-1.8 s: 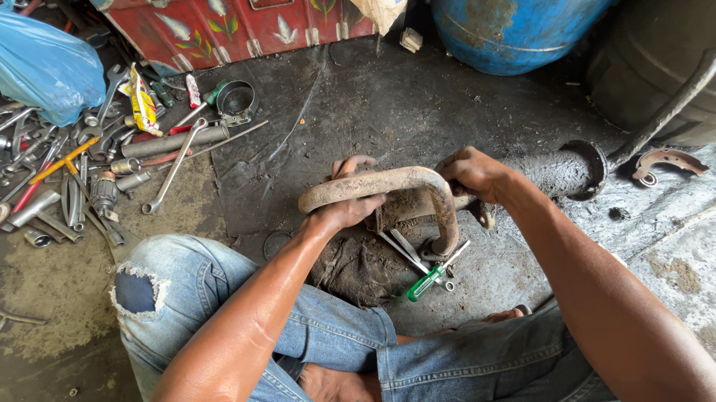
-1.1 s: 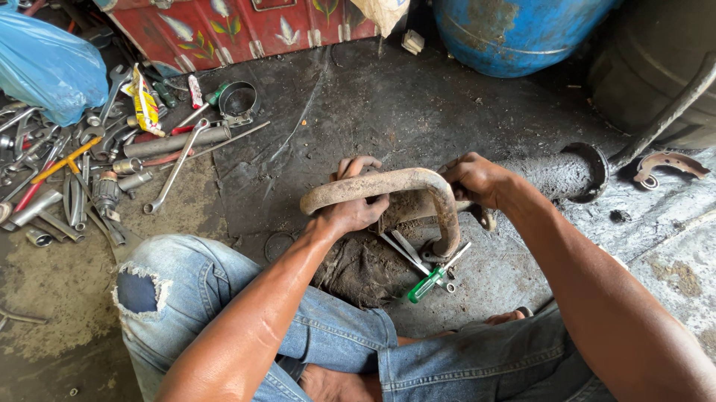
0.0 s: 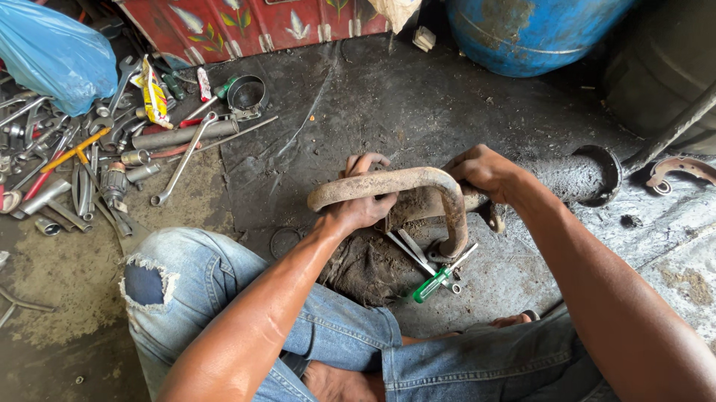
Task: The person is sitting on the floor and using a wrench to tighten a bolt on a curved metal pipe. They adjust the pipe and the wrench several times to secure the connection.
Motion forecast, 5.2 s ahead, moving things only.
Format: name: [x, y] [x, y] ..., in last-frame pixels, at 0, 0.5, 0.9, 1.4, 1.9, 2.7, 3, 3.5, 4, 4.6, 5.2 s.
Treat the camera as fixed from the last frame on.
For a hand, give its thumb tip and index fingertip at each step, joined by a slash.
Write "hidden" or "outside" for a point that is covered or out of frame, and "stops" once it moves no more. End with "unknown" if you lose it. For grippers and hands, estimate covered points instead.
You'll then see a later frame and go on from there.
left hand: [397, 195]/[386, 170] [396, 193]/[390, 183] [398, 195]/[392, 185] [396, 197]/[388, 177] [395, 200]/[382, 166] [394, 197]/[383, 183] [393, 196]/[382, 184] [397, 196]/[383, 166] [397, 196]/[383, 165] [399, 198]/[392, 189] [399, 195]/[389, 183]
right hand: [445, 177]/[439, 179] [449, 184]/[443, 179] [442, 179]/[444, 174] [447, 178]/[442, 181] [447, 182]/[441, 185] [449, 192]/[440, 185] [445, 189]/[440, 183] [457, 184]/[445, 182] [451, 182]/[445, 185] [451, 192]/[443, 187] [453, 189]/[443, 179]

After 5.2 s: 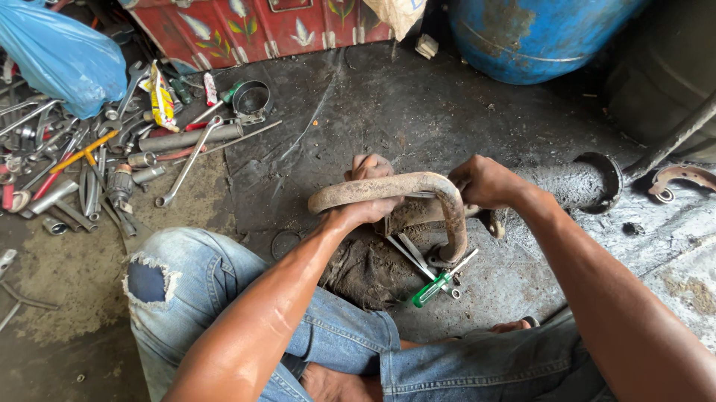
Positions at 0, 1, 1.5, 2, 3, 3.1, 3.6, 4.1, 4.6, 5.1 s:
rusty exhaust muffler with curved pipe: [450, 200] [448, 201] [450, 202] [451, 202] [451, 201] [450, 202] [449, 199] [449, 201] [453, 199] [442, 180]
small metal wrench: [422, 194] [421, 197] [421, 198] [421, 200] hidden hidden hidden hidden [463, 148] [425, 114]
left hand: [402, 200]/[392, 187] [402, 205]/[390, 179] [395, 204]/[385, 172] [395, 205]/[391, 193] [397, 203]/[390, 192] [397, 204]/[390, 192] [396, 202]/[390, 184] [399, 198]/[394, 189] [393, 218]/[375, 188] [362, 134]/[351, 134]
right hand: [456, 194]/[446, 184] [461, 190]/[451, 189] [457, 199]/[446, 197] [457, 198]/[448, 191] [450, 188]/[441, 196] [452, 191]/[443, 200] [455, 197]/[448, 202] [450, 187]/[448, 187] [478, 146]/[473, 160] [440, 101]/[447, 120]

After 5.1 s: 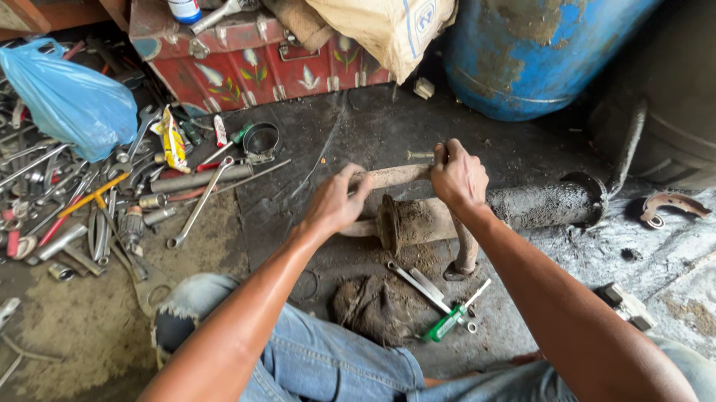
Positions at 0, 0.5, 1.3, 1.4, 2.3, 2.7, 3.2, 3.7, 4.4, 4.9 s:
rusty exhaust muffler with curved pipe: [447, 217] [433, 212] [432, 209] [434, 210] [428, 213] [429, 215] [429, 213] stops
small metal wrench: [427, 155] [426, 195] hidden hidden [422, 205] [411, 195] [410, 186] hidden hidden hidden
left hand: [371, 176]/[358, 175] [353, 158]/[346, 191] [356, 161]/[348, 190] [356, 161]/[350, 189] [356, 162]/[348, 190] [359, 162]/[349, 191] [365, 158]/[353, 181] [366, 156]/[354, 179] [364, 154]/[353, 177] [364, 152]/[354, 173]
right hand: [441, 144]/[448, 160] [438, 194]/[444, 207] [412, 190]/[416, 203] [410, 200]/[417, 213] [434, 214]/[432, 225] [417, 188]/[422, 195] [414, 174]/[419, 190] [407, 172]/[416, 188] [399, 201]/[403, 215] [409, 212]/[409, 223]

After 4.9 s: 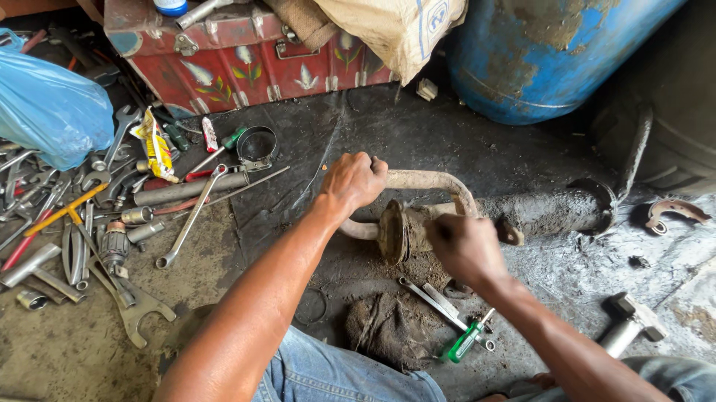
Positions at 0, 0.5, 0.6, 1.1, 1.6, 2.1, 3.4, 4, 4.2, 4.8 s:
rusty exhaust muffler with curved pipe: [450, 222] [447, 221] [448, 223] [443, 224] [446, 225] [445, 229] [458, 226] [486, 234] [489, 233] [482, 245]
small metal wrench: hidden [398, 227] [400, 227] [450, 214] [423, 201] hidden [484, 203] [479, 202] [485, 213] [460, 270]
left hand: [380, 161]/[368, 183] [380, 161]/[370, 188] [380, 161]/[371, 189] [395, 182]/[376, 167] [381, 196]/[332, 167] [391, 208]/[327, 233] [388, 197]/[368, 188] [400, 251]/[375, 240] [408, 283]/[387, 241] [408, 247]/[388, 262]
right hand: [434, 228]/[433, 239] [390, 242]/[401, 263] [394, 244]/[406, 262] [462, 218]/[462, 228] [435, 189]/[435, 197] [426, 193]/[427, 204] [504, 206]/[494, 194] [495, 203]/[489, 189] [491, 215]/[484, 208] [475, 260]/[462, 256]

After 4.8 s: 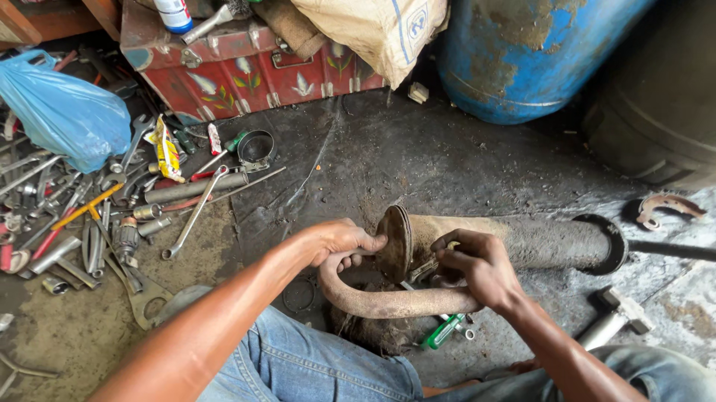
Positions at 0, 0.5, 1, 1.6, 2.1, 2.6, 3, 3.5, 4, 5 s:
small metal wrench: [431, 262] [449, 234] [431, 238] [423, 251] [444, 217] [418, 221] [419, 219] [442, 231] [417, 220] [433, 229]
left hand: [387, 243]/[370, 258] [388, 262]/[353, 243] [388, 250]/[352, 244] [388, 246]/[390, 192] [386, 251]/[398, 202] [367, 252]/[401, 206] [366, 249]/[400, 204] [380, 249]/[394, 203] [386, 252]/[395, 206] [379, 250]/[394, 203]
right hand: [444, 252]/[434, 249] [456, 230]/[449, 231] [439, 234]/[434, 233] [409, 271]/[413, 256] [446, 210]/[441, 208] [422, 209]/[423, 195] [416, 215]/[414, 205] [444, 232]/[438, 225] [418, 204]/[415, 209] [438, 224]/[433, 225]

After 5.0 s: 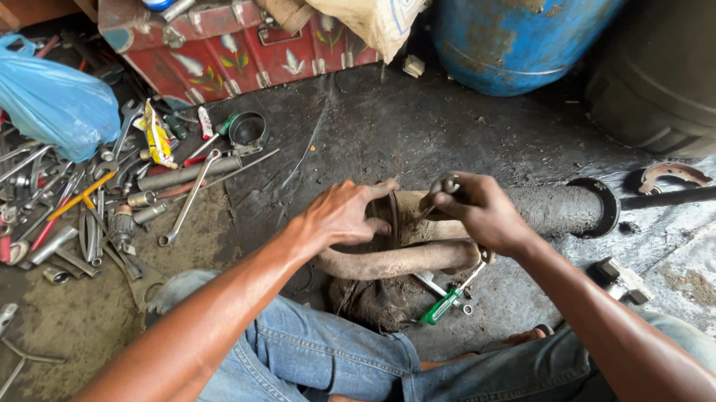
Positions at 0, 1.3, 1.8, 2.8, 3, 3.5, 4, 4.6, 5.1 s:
small metal wrench: [433, 204] [416, 198] [426, 212] [414, 206] [416, 201] [415, 208] [426, 209] [395, 206] [395, 212]
left hand: [378, 227]/[393, 178] [381, 232]/[392, 181] [370, 228]/[395, 184] [364, 231]/[395, 185] [370, 231]/[393, 183] [364, 230]/[394, 183] [370, 243]/[389, 184] [385, 237]/[377, 208] [382, 226]/[385, 197]
right hand: [438, 198]/[433, 199] [419, 183]/[415, 194] [418, 222]/[405, 218] [417, 200]/[413, 204] [418, 194]/[413, 198] [420, 213]/[411, 212] [430, 215]/[420, 209] [386, 199]/[398, 199] [389, 207]/[397, 202]

